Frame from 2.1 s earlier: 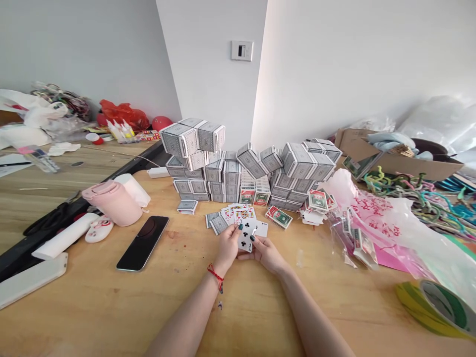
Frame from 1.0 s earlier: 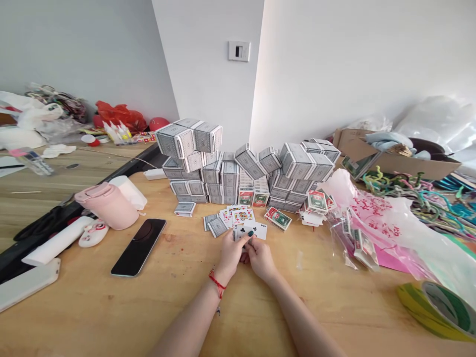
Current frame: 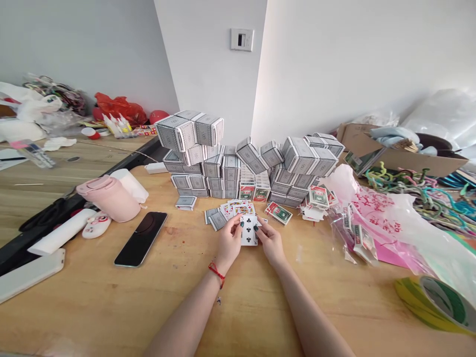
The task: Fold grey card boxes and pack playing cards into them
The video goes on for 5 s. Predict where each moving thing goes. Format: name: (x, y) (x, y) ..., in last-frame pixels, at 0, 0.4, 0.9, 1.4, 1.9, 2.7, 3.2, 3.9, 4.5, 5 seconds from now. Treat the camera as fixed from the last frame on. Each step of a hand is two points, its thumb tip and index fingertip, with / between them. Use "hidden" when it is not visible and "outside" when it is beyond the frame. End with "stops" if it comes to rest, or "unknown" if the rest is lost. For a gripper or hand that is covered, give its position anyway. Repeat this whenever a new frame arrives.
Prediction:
black clubs playing card with grey back: (248, 231) (249, 231) (249, 232) (250, 232) (250, 231) (250, 234) (252, 236) (246, 243) stops
left hand: (242, 226)/(243, 215) (242, 226)/(243, 215) (243, 226)/(244, 216) (243, 226)/(244, 219) (241, 226)/(244, 216) (243, 227)/(244, 222) (245, 228)/(248, 225) (242, 231)/(250, 231) (247, 227)/(249, 223) (247, 226)/(248, 229)
right hand: (256, 229)/(257, 216) (257, 229)/(256, 217) (256, 228)/(254, 218) (257, 228)/(253, 218) (255, 229)/(252, 219) (257, 229)/(252, 223) (258, 230)/(256, 227) (254, 235)/(248, 235) (251, 233)/(245, 237) (247, 237)/(242, 242)

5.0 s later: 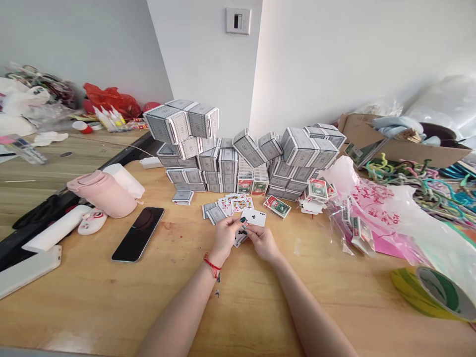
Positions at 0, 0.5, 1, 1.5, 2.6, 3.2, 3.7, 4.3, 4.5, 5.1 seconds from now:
black clubs playing card with grey back: (241, 235) (244, 238) (249, 221) (247, 227) (244, 227) (244, 230) stops
right hand: (245, 231)/(240, 236) (245, 230)/(247, 245) (258, 219)/(256, 230) (255, 221)/(252, 220) (252, 222)/(255, 226) (250, 225)/(249, 221) (249, 228)/(247, 227) (249, 223)/(247, 226) (248, 223)/(246, 227) (246, 227)/(243, 228)

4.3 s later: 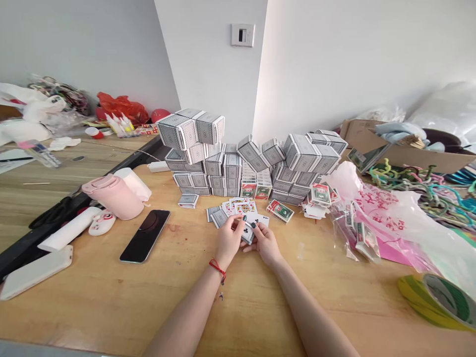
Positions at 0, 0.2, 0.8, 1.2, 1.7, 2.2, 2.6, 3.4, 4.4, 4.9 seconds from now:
left hand: (244, 221)/(245, 221) (243, 221)/(246, 226) (246, 226)/(246, 230) (245, 223)/(245, 232) (247, 226)/(247, 236) (248, 224)/(248, 233) (247, 223)/(248, 231) (244, 223)/(245, 230) (247, 225)/(245, 220) (247, 227)/(250, 221)
right hand: (252, 226)/(250, 230) (252, 226)/(250, 230) (249, 230)/(247, 232) (248, 231)/(248, 234) (250, 232)/(249, 235) (250, 231)/(253, 237) (249, 231)/(251, 238) (257, 224)/(258, 232) (255, 226)/(257, 221) (260, 222)/(255, 222)

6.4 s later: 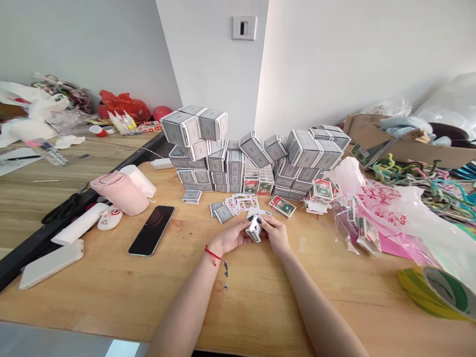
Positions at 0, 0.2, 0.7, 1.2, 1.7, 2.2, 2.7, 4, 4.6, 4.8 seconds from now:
black clubs playing card with grey back: (254, 229) (254, 228) (262, 214) (254, 222) (254, 219) (255, 221) stops
left hand: (252, 220)/(258, 226) (253, 221)/(259, 226) (255, 222)/(250, 207) (258, 229)/(255, 211) (253, 228)/(255, 211) (253, 229)/(256, 214) (253, 231)/(258, 216) (254, 223)/(255, 214) (260, 232)/(257, 210) (260, 233)/(258, 211)
right hand: (260, 221)/(256, 220) (261, 220)/(258, 220) (275, 213)/(279, 213) unknown

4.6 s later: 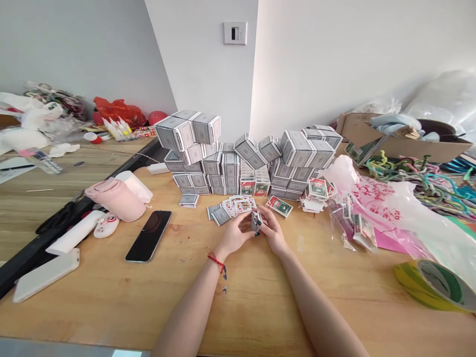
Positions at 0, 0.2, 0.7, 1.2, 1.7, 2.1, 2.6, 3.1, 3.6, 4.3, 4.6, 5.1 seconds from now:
black clubs playing card with grey back: (256, 221) (255, 222) (252, 222) (249, 221) (251, 222) (253, 223) (250, 220) (249, 221) (252, 225) (250, 227) stops
left hand: (258, 233)/(254, 211) (257, 234)/(255, 212) (251, 232)/(253, 213) (245, 229)/(251, 212) (245, 230)/(252, 213) (247, 230)/(255, 214) (243, 228)/(250, 211) (244, 229)/(253, 213) (248, 221)/(250, 219) (249, 222)/(248, 230) (248, 222)/(247, 234) (245, 221)/(246, 235)
right hand: (260, 223)/(259, 209) (258, 226)/(256, 207) (258, 219)/(253, 214) (254, 221)/(255, 233) (255, 222)/(255, 233) (258, 220)/(253, 222) (252, 226)/(251, 216) (253, 227)/(248, 222) (255, 221)/(256, 227) (257, 221)/(254, 231) (255, 220)/(257, 237) (256, 222)/(255, 237)

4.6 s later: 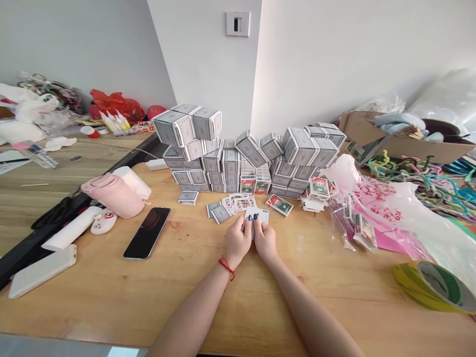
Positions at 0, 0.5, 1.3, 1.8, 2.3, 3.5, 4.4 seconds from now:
black clubs playing card with grey back: (249, 227) (248, 227) (243, 220) (211, 212) (205, 221) stops
ace of clubs playing card: (257, 215) (257, 215) (257, 215) (256, 216) (270, 211) (265, 210) (264, 211)
left hand: (248, 221)/(247, 232) (245, 220)/(246, 234) (235, 216)/(236, 219) (213, 211)/(202, 202) (249, 222)/(249, 216) (244, 220)/(245, 209) (236, 215)/(241, 209)
right hand: (255, 219)/(257, 236) (256, 221)/(254, 236) (258, 218)/(258, 230) (259, 222)/(267, 209) (272, 215)/(271, 214) (268, 217)/(270, 212) (268, 217)/(271, 210)

